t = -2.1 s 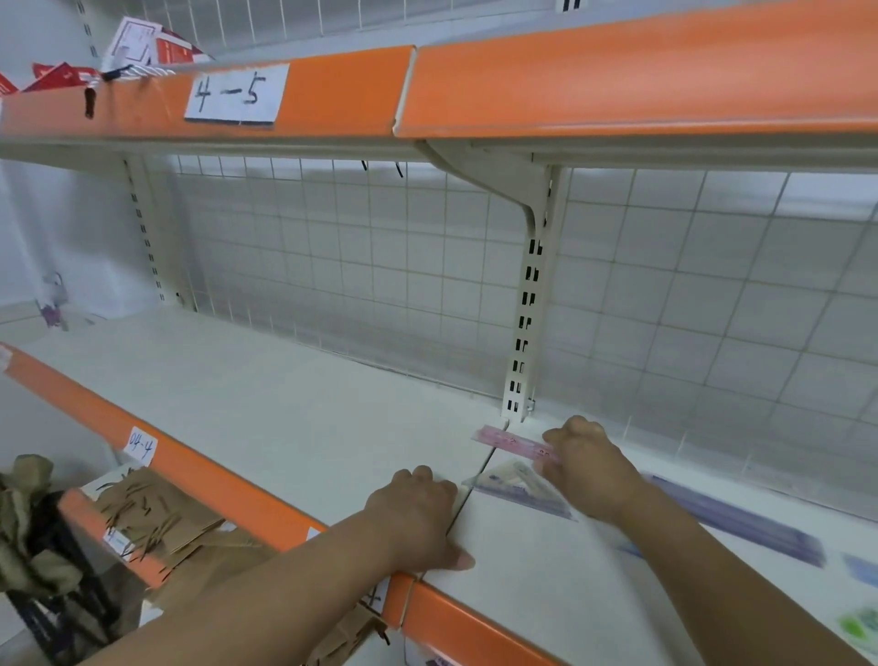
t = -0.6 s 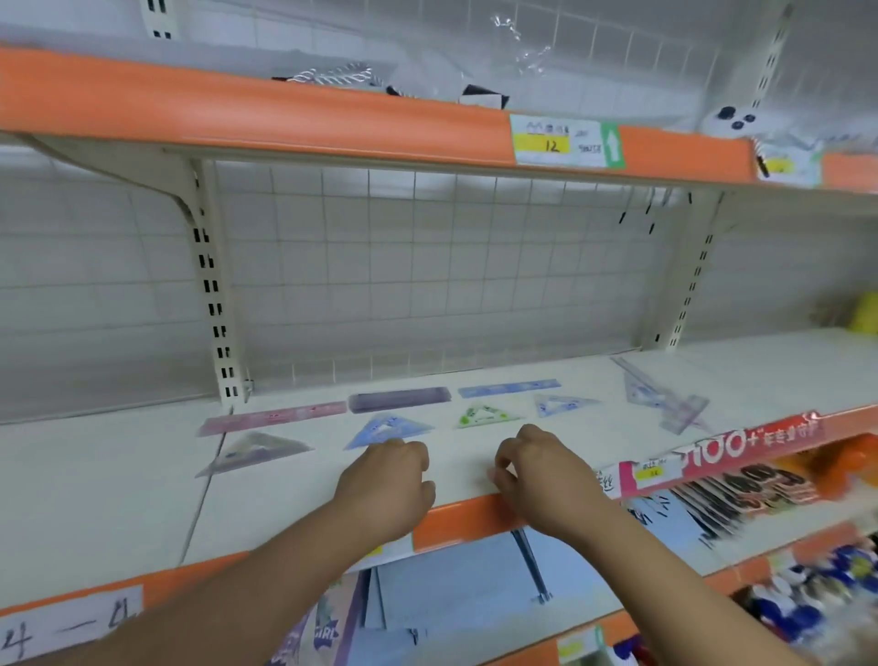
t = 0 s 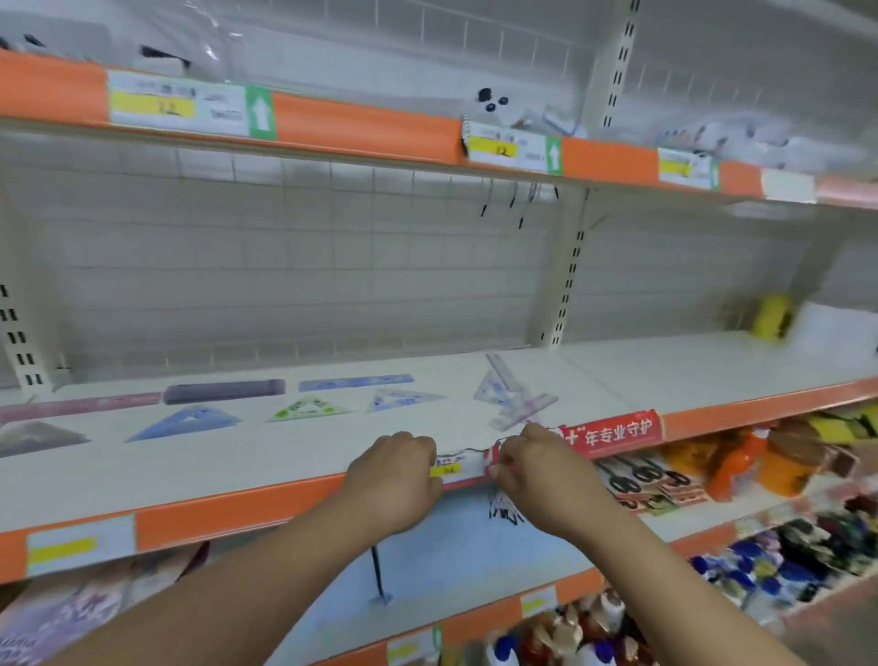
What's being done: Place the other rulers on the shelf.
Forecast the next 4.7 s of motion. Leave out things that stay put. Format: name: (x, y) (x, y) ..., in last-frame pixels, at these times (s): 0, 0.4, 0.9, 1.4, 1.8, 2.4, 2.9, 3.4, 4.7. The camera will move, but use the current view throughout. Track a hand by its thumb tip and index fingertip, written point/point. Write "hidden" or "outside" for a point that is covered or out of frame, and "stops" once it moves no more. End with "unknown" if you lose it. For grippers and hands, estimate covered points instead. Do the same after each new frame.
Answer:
clear purplish straight ruler: (525, 409) (525, 409) (525, 409) (525, 409) (545, 401) (579, 398) (571, 380) (566, 385) (420, 402)
clear set square with blue print: (491, 389) (491, 389) (491, 389) (491, 389) (510, 393) (540, 403) (538, 394) (527, 388) (374, 408)
left hand: (439, 466)/(429, 459) (497, 420)/(484, 413) (506, 393)/(500, 389) (519, 416)/(495, 415) (533, 416)/(518, 411) (553, 409)/(536, 398) (568, 397)/(531, 392) (531, 402)/(532, 385) (377, 426)/(361, 385)
right hand: (497, 454)/(505, 458) (571, 426)/(576, 436) (579, 386)/(579, 393) (528, 403)/(515, 393) (545, 408)/(536, 398) (582, 390)/(580, 390) (568, 383)/(561, 379) (572, 386)/(563, 380) (430, 399)/(418, 386)

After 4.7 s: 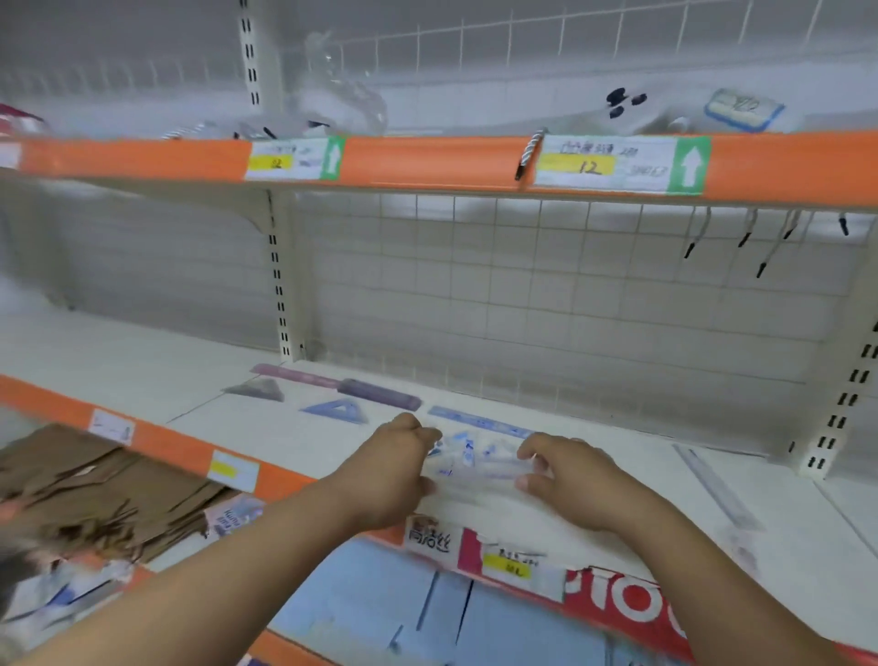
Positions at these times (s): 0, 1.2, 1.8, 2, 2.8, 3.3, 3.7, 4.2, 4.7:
clear purplish straight ruler: (491, 468) (304, 413) (324, 447) (325, 449) (300, 442) (314, 443) (311, 438) (309, 419) (339, 377)
clear set square with blue print: (450, 455) (264, 417) (289, 445) stops
left hand: (434, 475)/(442, 426) (242, 422)/(269, 398) (266, 450)/(301, 424) (267, 450)/(303, 422) (239, 446)/(275, 414) (249, 448)/(286, 414) stops
right hand: (513, 470)/(512, 449) (335, 424)/(342, 414) (355, 463)/(368, 445) (355, 465)/(371, 446) (322, 438)/(336, 420) (346, 457)/(350, 445) (350, 451)/(346, 439) (324, 445)/(331, 424) (360, 390)/(362, 380)

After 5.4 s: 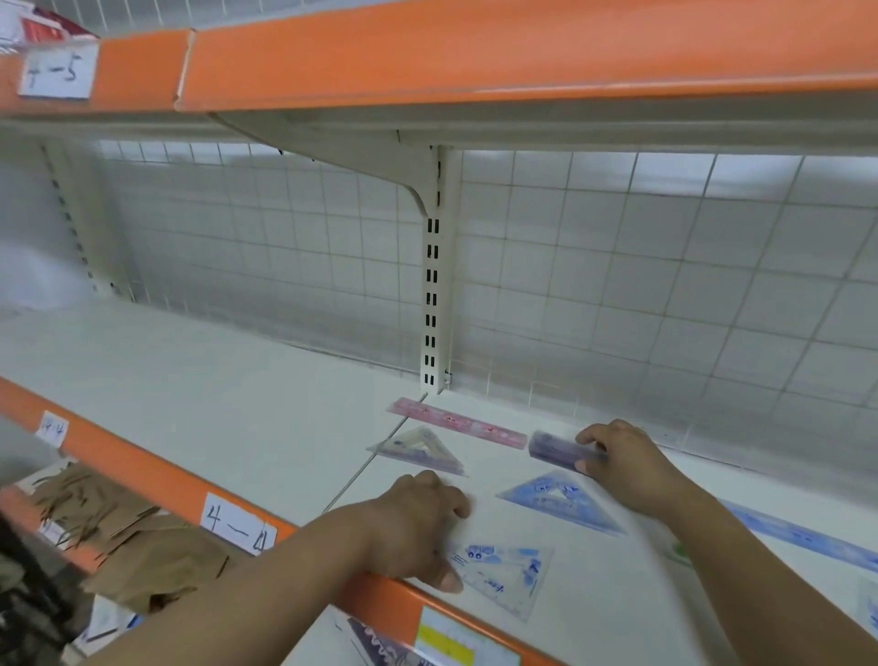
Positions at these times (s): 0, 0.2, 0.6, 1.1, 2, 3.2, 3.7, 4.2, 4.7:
clear set square with blue print: (505, 573) (505, 573) (505, 573) (499, 569) (546, 541) (733, 620) outside outside outside
left hand: (459, 580)/(469, 503) (460, 579)/(471, 501) (460, 580)/(463, 509) (460, 582)/(449, 523) (463, 584)/(461, 511) (617, 649)/(613, 577) outside/(819, 645) outside outside
right hand: (576, 456)/(574, 436) (578, 460)/(575, 437) (507, 507)/(535, 511) (497, 602)/(504, 533) (557, 527)/(556, 528) (801, 635)/(802, 633) outside outside outside

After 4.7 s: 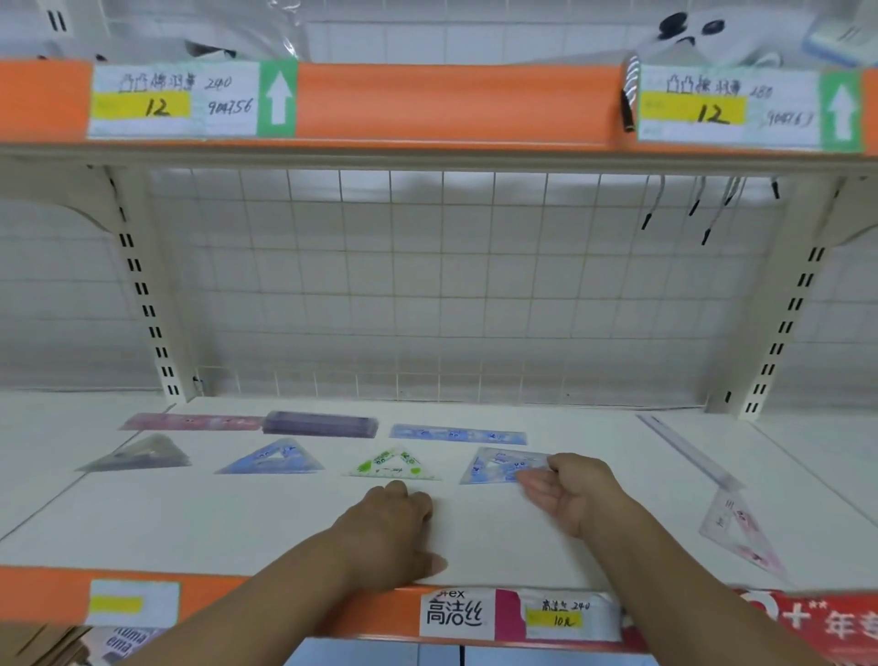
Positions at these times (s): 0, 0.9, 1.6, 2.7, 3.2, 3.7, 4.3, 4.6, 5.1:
clear purplish straight ruler: (689, 450) (689, 450) (689, 450) (689, 450) (689, 450) (689, 450) (689, 450) (672, 441) (701, 440)
left hand: (447, 557)/(429, 516) (447, 558)/(432, 512) (446, 557)/(431, 509) (453, 542)/(442, 502) (512, 559)/(503, 522) (635, 548)/(611, 507) (779, 520)/(698, 495) (765, 533)/(686, 490) (750, 523)/(688, 493)
right hand: (549, 465)/(543, 465) (556, 460)/(555, 467) (561, 453)/(582, 471) (536, 462)/(541, 453) (587, 532)/(596, 520) (734, 529)/(729, 512) (762, 465)/(760, 465) (694, 460)/(702, 447) (770, 459)/(752, 455)

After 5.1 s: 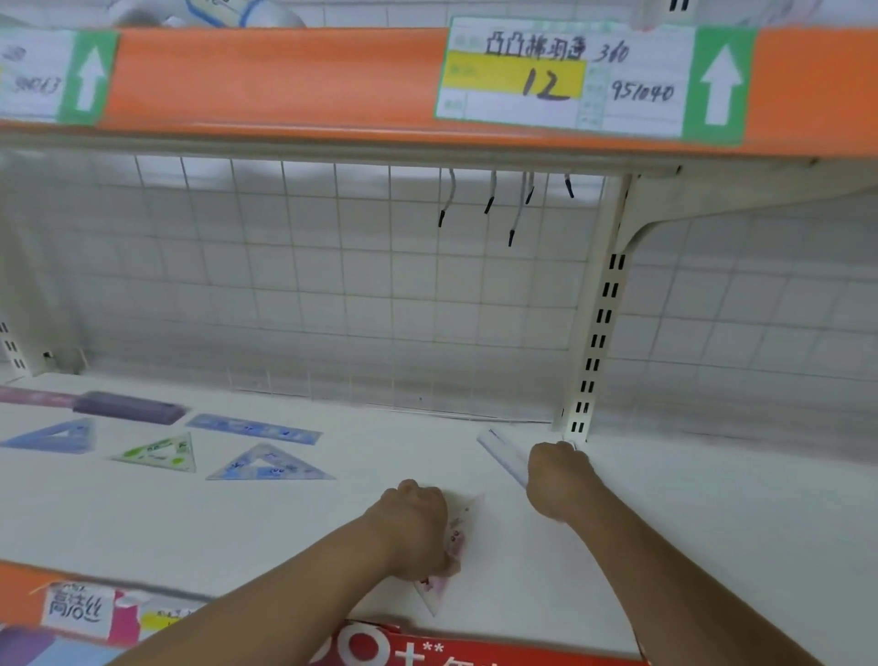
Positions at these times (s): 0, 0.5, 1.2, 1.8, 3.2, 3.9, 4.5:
clear purplish straight ruler: (506, 457) (517, 469) (491, 473) (494, 491) (13, 495) (27, 486) (51, 493)
clear set square with pink print: (450, 547) (380, 596) (431, 556) (428, 524) outside outside outside
left hand: (463, 550)/(433, 511) (452, 556)/(441, 507) (408, 571)/(411, 519) (401, 549)/(403, 494) outside outside outside
right hand: (547, 484)/(538, 478) (563, 493)/(561, 495) (513, 491)/(513, 463) (543, 504)/(523, 475) outside/(20, 468) (21, 499)/(15, 471) (31, 511)/(42, 488)

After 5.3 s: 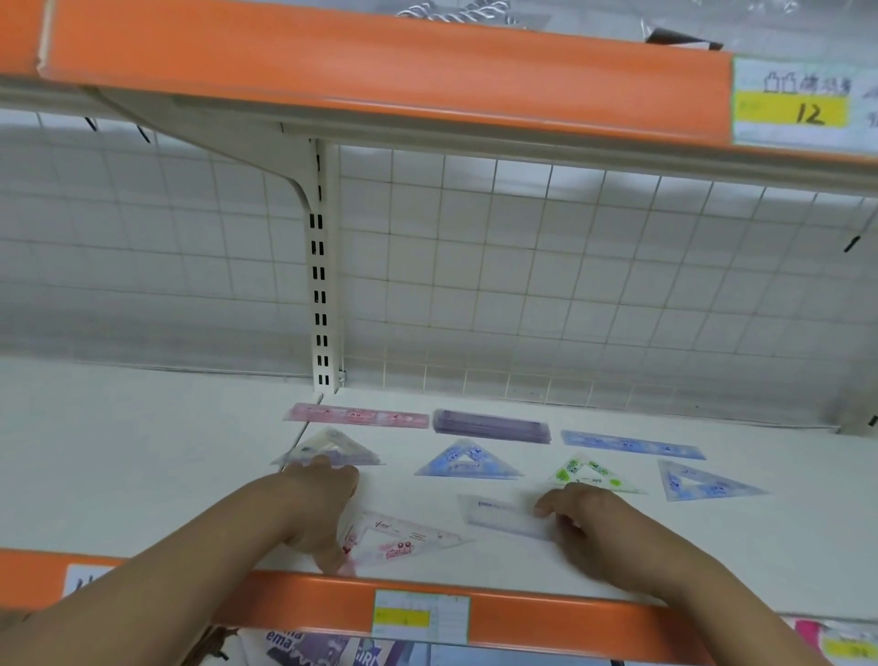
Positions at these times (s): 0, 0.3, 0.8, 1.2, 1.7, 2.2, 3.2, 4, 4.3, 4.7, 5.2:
clear purplish straight ruler: (509, 518) (505, 502) (492, 456) (477, 422) (472, 422) (473, 423) (489, 425) stops
clear set square with pink print: (392, 541) (395, 541) (398, 539) (398, 539) (398, 539) (398, 539) (379, 539) (389, 520) (396, 516) (408, 510) (488, 513)
left hand: (347, 570)/(350, 485) (346, 572)/(350, 485) (351, 571)/(353, 482) (341, 569)/(354, 489) (342, 578)/(350, 490) (341, 575)/(350, 487) (343, 567)/(355, 490) (352, 568)/(357, 488) (357, 569)/(355, 491) (389, 542)/(375, 479) (461, 546)/(454, 488)
right hand: (556, 513)/(523, 502) (529, 518)/(533, 505) (521, 454)/(508, 430) (497, 424)/(493, 408) (484, 423)/(482, 406) (475, 423)/(480, 382) (402, 540)/(409, 524) (434, 524)/(411, 505) (438, 518)/(411, 498) (453, 516)/(424, 491) (524, 525)/(503, 496)

